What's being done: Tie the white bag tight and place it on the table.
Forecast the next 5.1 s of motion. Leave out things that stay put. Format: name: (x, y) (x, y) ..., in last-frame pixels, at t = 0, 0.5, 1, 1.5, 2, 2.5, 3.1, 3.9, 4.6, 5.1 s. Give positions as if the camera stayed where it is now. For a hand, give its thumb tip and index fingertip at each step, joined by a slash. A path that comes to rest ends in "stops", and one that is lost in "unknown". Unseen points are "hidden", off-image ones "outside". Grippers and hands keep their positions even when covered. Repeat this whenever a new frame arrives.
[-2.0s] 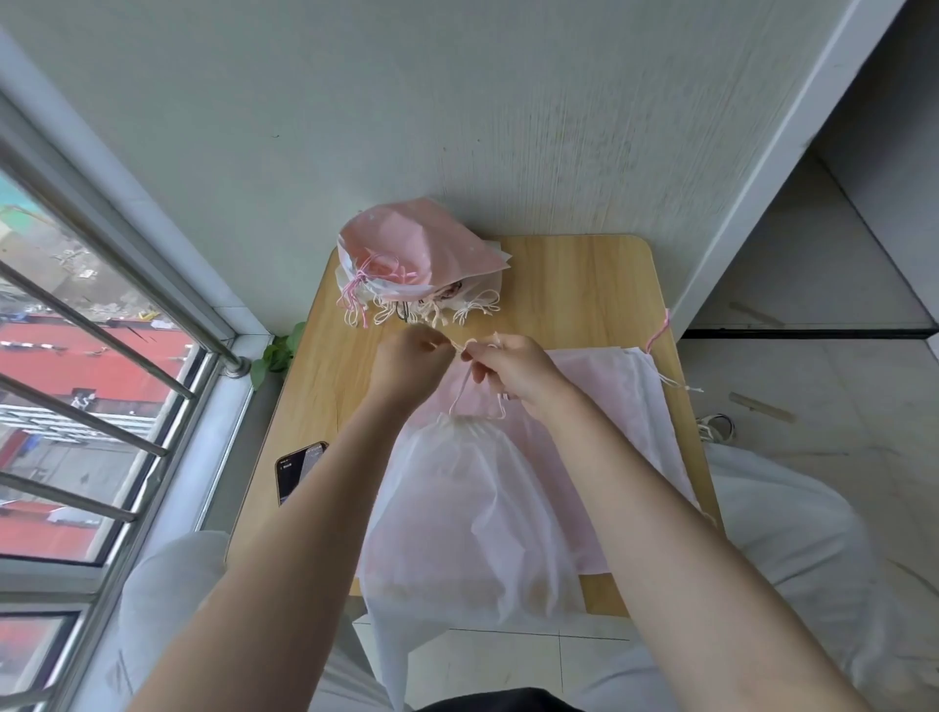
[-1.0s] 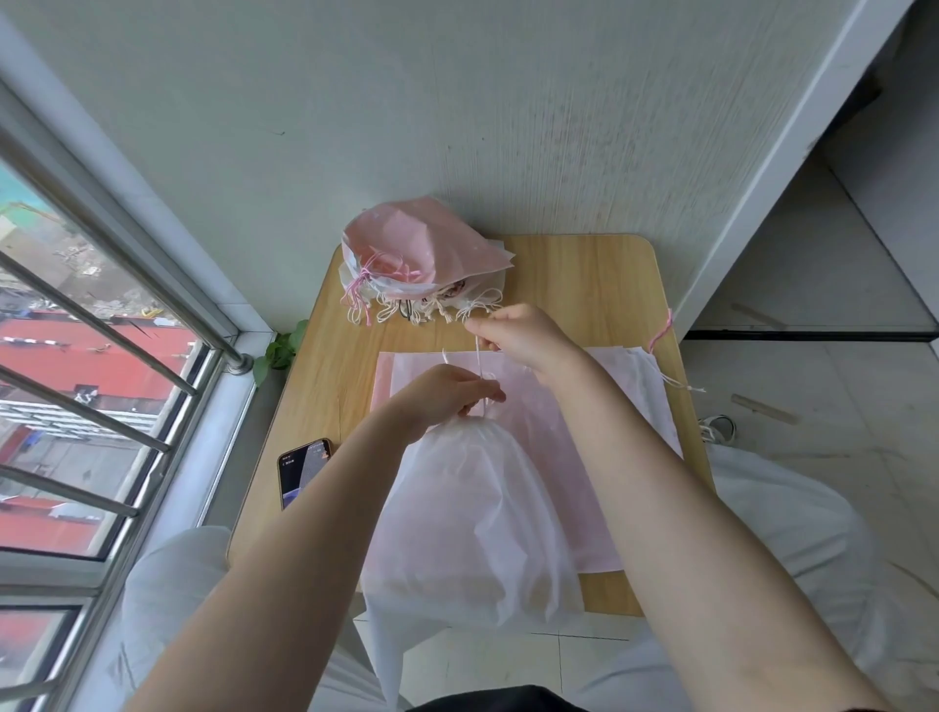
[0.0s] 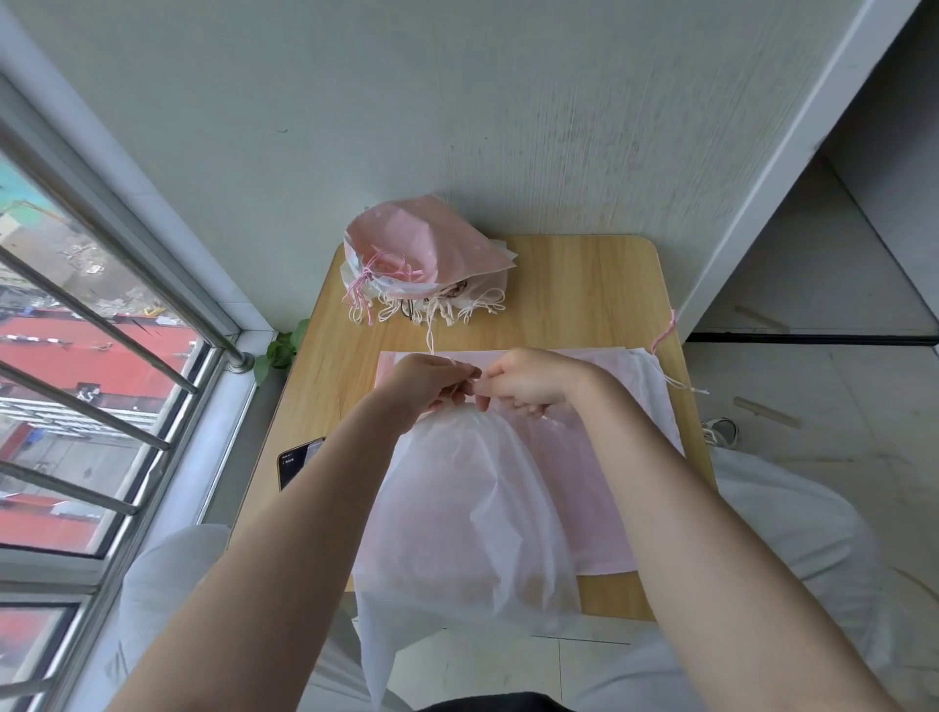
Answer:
left hand: (468, 373)/(477, 380) (471, 394)/(479, 382) (454, 384)/(462, 373) (441, 368)/(457, 373) (430, 365)/(431, 378) (426, 384)/(426, 393) (445, 378)/(464, 389) (480, 381)/(483, 394) (483, 390)/(482, 401) (469, 379)/(479, 399)
right hand: (475, 384)/(485, 408) (475, 393)/(477, 406) (449, 397)/(446, 404) (502, 372)/(495, 382) (515, 318)/(528, 336) (465, 401)/(475, 400) (462, 399)/(466, 393) (471, 401)/(492, 401) (462, 309)/(459, 301) (478, 390)/(478, 383)

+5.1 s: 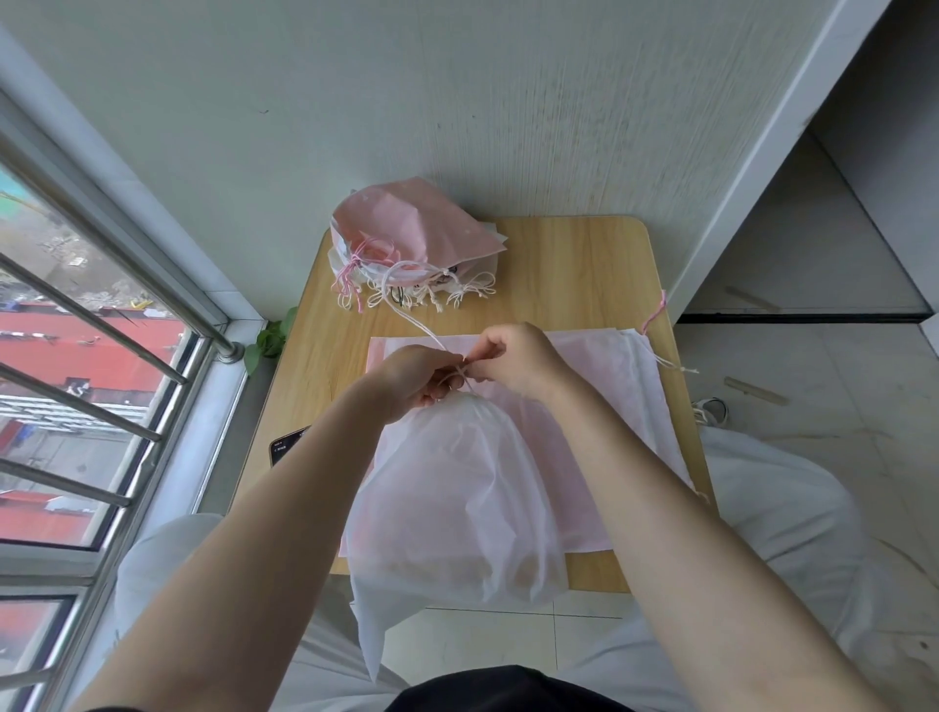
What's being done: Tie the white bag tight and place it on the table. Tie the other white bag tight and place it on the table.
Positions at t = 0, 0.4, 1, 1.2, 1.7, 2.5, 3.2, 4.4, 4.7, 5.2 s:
white translucent drawstring bag: (458, 502) (448, 500) (451, 502) (453, 503) (451, 501) (449, 498) (445, 499) (450, 489) (483, 404) (442, 188)
left hand: (460, 362)/(471, 383) (450, 362)/(458, 369) (464, 365)/(453, 359) (468, 366)/(451, 364) (469, 372)/(463, 376) (466, 372)/(459, 367) (473, 362)/(463, 363) (496, 365)/(490, 333) (489, 264)/(469, 245) (393, 209)/(392, 232)
right hand: (469, 374)/(470, 366) (492, 364)/(498, 359) (462, 382)/(465, 354) (469, 386)/(476, 358) (467, 369)/(473, 357) (473, 364)/(470, 380) (476, 372)/(476, 374) (498, 286)/(500, 315) (490, 296)/(542, 294) (446, 223)/(466, 213)

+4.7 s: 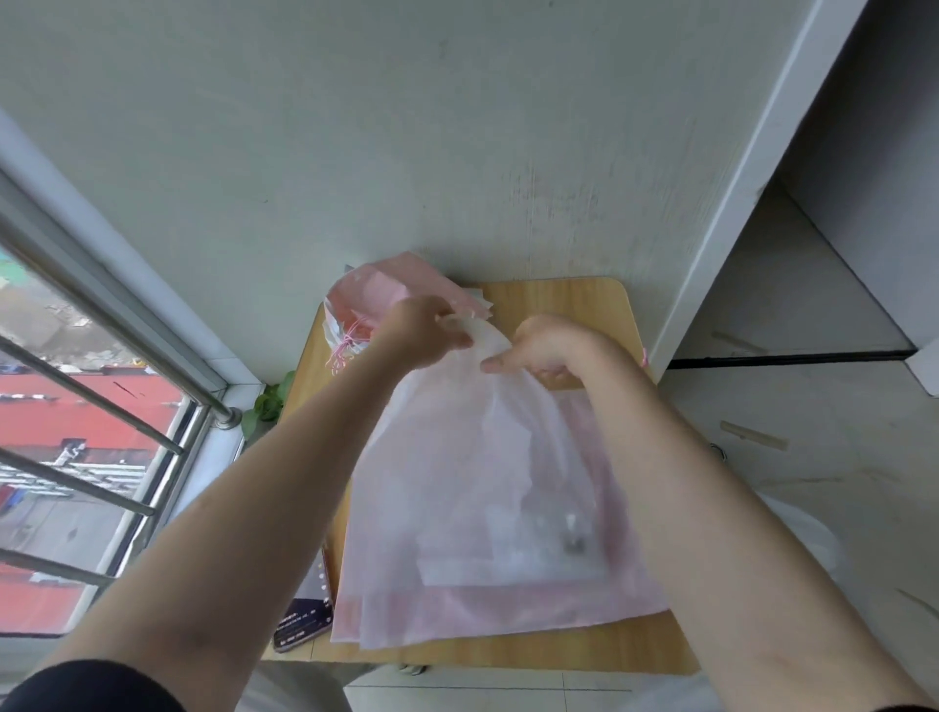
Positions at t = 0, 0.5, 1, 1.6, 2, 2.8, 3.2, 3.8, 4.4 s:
white translucent drawstring bag: (472, 473) (426, 267) (481, 285) (463, 306) (470, 301) (540, 322) (547, 310) (541, 323) (546, 333)
left hand: (472, 336)/(453, 317) (382, 288)/(381, 308) (426, 304)/(430, 247) (429, 357)/(399, 314) (436, 349)/(389, 289) (467, 372)/(465, 367) (485, 362)/(489, 331) (464, 369)/(454, 362) (484, 393)/(468, 363)
right hand: (475, 367)/(523, 363) (431, 299)/(450, 287) (467, 319)/(469, 312) (435, 368)/(444, 300) (466, 322)/(470, 312) (529, 403)/(527, 413) (542, 335)/(558, 327) (540, 355)/(549, 358) (512, 380)/(558, 329)

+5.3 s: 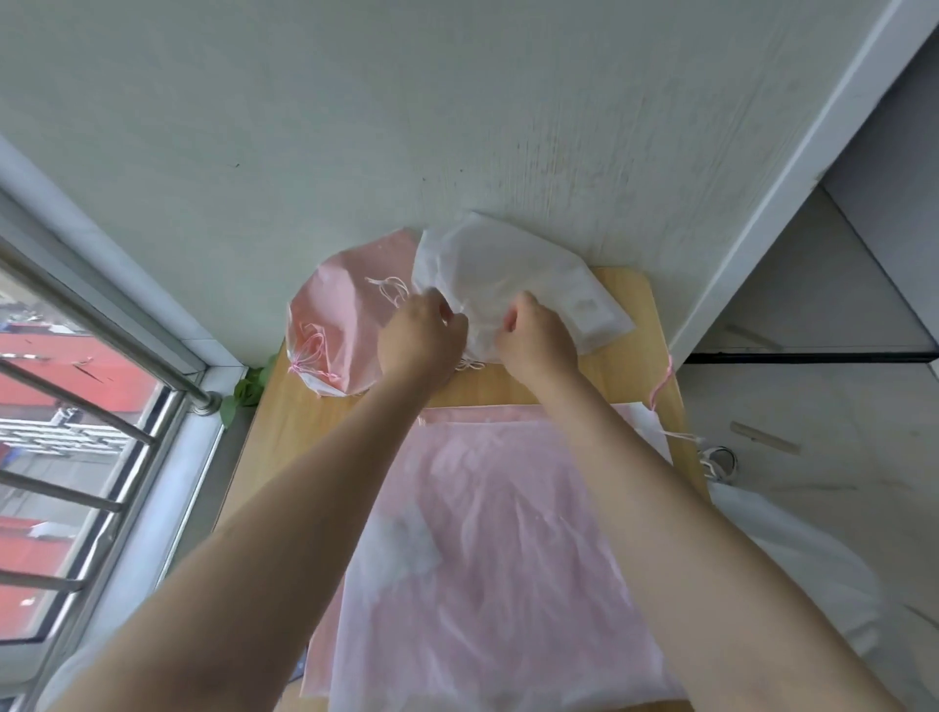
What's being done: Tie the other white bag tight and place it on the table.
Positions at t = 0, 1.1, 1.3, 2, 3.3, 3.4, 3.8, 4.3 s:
white translucent drawstring bag: (506, 551) (499, 561) (494, 572) (510, 572) (496, 596) (497, 597) (493, 603) (491, 608)
left hand: (448, 317)/(440, 314) (403, 393)/(403, 415) (412, 405)/(404, 433) (388, 381)/(420, 390) (398, 439)/(395, 449) (382, 450)/(391, 456) (364, 439)/(362, 455) (456, 415)/(429, 458)
right hand: (511, 331)/(512, 325) (406, 467)/(395, 487) (441, 451)/(405, 469) (564, 389)/(548, 402) (525, 417)/(552, 423) (561, 419)/(567, 426) (586, 409)/(588, 430) (502, 432)/(530, 462)

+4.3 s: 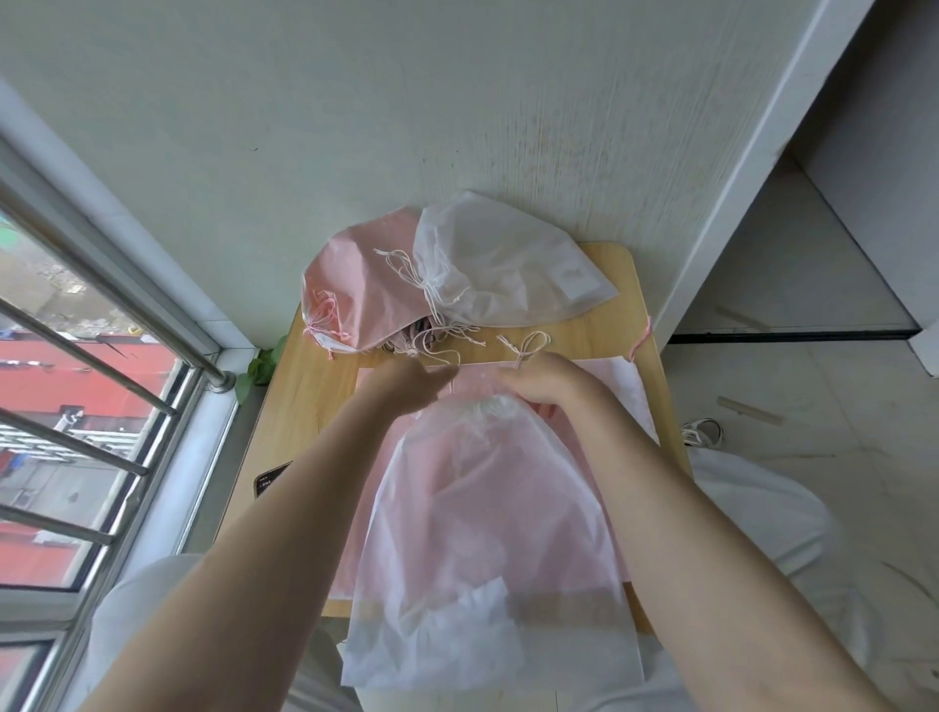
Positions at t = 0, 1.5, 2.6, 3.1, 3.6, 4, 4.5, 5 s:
left hand: (453, 362)/(430, 402) (487, 372)/(488, 387) (475, 380)/(471, 381) (459, 386)/(456, 373) (454, 379)/(442, 375) (453, 385)/(436, 383) (435, 378)/(427, 388) (440, 377)/(456, 367)
right hand: (494, 375)/(518, 402) (463, 339)/(462, 352) (461, 386)/(474, 399) (459, 389)/(451, 383) (456, 391)/(452, 388) (524, 336)/(526, 337) (530, 324)/(527, 333) (461, 402)/(491, 402)

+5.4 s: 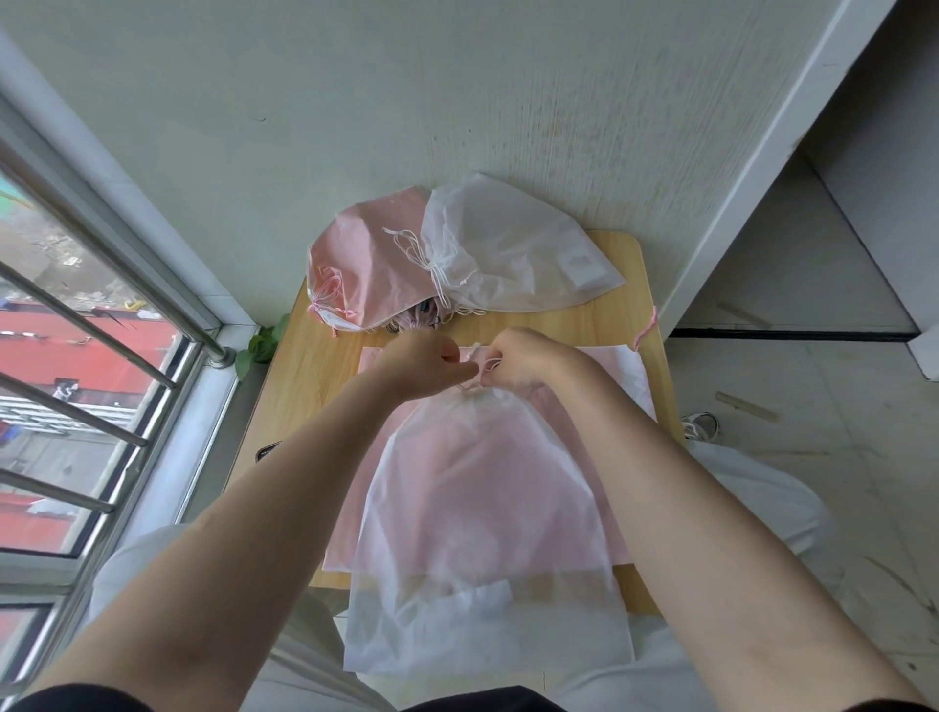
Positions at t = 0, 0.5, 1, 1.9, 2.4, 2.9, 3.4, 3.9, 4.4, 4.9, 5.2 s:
white translucent drawstring bag: (484, 529) (479, 519) (470, 522) (474, 514) (473, 513) (472, 513) (476, 512) (475, 510) (464, 513) stops
left hand: (467, 364)/(434, 377) (434, 376)/(417, 393) (475, 356)/(486, 362) (451, 355)/(457, 369) (465, 358)/(457, 352) (467, 355)/(457, 356) (467, 366)/(457, 353) (459, 365)/(453, 354) (462, 360)/(457, 357) (471, 367)/(459, 370) (452, 357)/(448, 360)
right hand: (482, 376)/(495, 387) (489, 368)/(482, 374) (470, 366)/(484, 381) (458, 364)/(463, 356) (468, 369)/(471, 346) (471, 368)/(477, 353) (468, 359)/(466, 350) (476, 352)/(469, 358) (474, 368)/(469, 364) (483, 378)/(470, 375) (471, 357)/(474, 364)

